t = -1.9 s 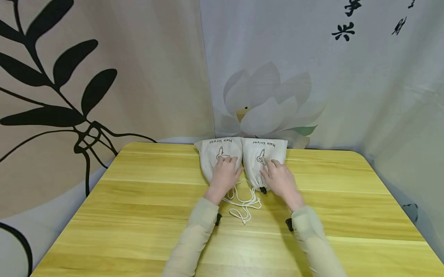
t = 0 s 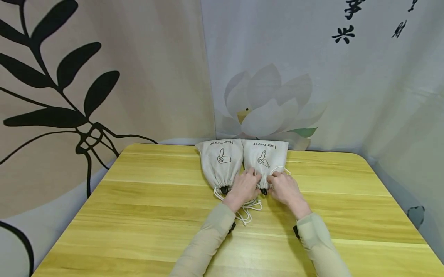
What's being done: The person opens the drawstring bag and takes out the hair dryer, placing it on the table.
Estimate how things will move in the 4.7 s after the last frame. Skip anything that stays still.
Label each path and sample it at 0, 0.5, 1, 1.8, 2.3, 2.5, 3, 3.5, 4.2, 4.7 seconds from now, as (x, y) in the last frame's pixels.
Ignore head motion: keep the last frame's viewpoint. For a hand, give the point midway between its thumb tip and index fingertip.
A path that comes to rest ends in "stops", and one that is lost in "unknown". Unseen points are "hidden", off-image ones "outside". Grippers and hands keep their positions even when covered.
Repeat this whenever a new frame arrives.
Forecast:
left hand: (255, 184) (255, 184) (255, 184) (253, 183) (254, 182) (251, 183) (251, 183) (249, 182) (247, 182) (245, 182)
right hand: (266, 187) (267, 186) (267, 186) (270, 187) (271, 187) (272, 187) (274, 187) (276, 187) (277, 187) (279, 187)

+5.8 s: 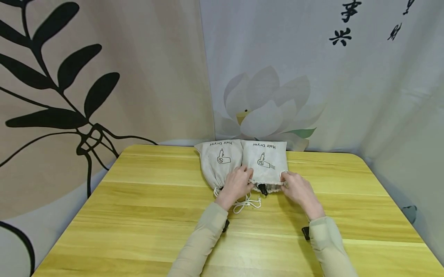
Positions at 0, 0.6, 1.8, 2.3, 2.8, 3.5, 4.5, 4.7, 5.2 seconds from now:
right hand: (278, 185) (280, 185) (284, 184) (286, 185) (289, 186) (275, 186) (256, 184) stops

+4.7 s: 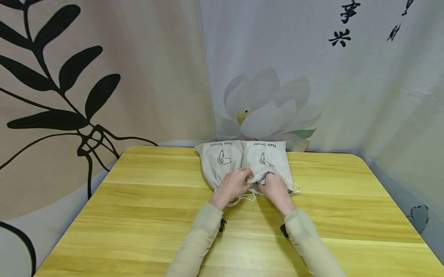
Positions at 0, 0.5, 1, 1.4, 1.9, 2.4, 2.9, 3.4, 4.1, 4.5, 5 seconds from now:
beige drawstring hair dryer bag: (266, 163) (267, 163) (268, 165) (269, 168) (272, 170) (279, 176) (279, 177) stops
white hair dryer with black cord: (262, 182) (264, 182) (271, 185) (278, 191) (287, 194) (306, 196) (307, 194) (308, 194) (313, 195) stops
left hand: (248, 181) (248, 183) (251, 185) (255, 188) (264, 193) (255, 175) (242, 166) (241, 165) (241, 168) (240, 168) (244, 170)
right hand: (257, 185) (260, 184) (267, 189) (274, 193) (284, 199) (302, 199) (298, 196) (300, 196) (306, 197) (312, 199) (307, 197)

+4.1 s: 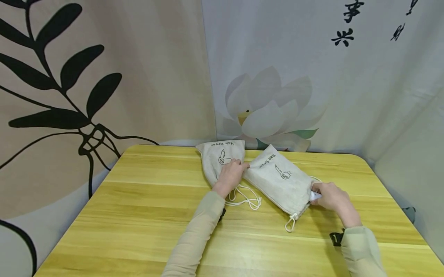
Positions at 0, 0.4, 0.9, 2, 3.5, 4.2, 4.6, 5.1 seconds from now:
left hand: (242, 168) (241, 169) (245, 170) (259, 179) (260, 186) stops
right hand: (307, 198) (313, 200) (308, 198) (303, 193) (314, 201) (318, 202) stops

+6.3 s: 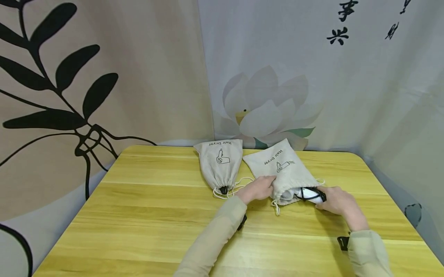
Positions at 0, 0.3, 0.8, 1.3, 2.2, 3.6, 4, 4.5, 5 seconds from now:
white hair dryer with black cord: (304, 193) (303, 193) (302, 193) (299, 195) (300, 202) (308, 216) (303, 198) (300, 180) (309, 169)
left hand: (270, 179) (270, 179) (270, 179) (270, 180) (272, 179) (266, 178) (269, 185) stops
right hand: (312, 196) (312, 196) (312, 198) (312, 198) (318, 208) (327, 217) (325, 206) (320, 197) (325, 194)

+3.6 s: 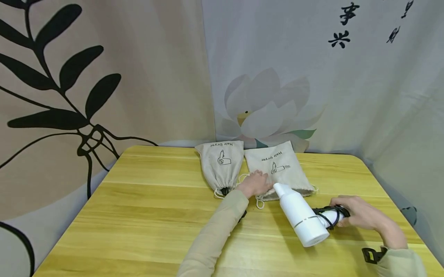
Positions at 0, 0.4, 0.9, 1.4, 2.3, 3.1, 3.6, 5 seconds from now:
beige drawstring hair dryer bag: (277, 170) (277, 171) (277, 172) (277, 173) (277, 173) (278, 174) (277, 174) (285, 177)
white hair dryer with black cord: (309, 218) (304, 199) (301, 181) (311, 171) (328, 168) stops
left hand: (267, 179) (270, 186) (270, 188) (269, 189) (270, 191) (264, 188) (253, 175) (228, 169)
right hand: (328, 219) (326, 208) (321, 199) (326, 195) (333, 192) (324, 182) (272, 187) (277, 192)

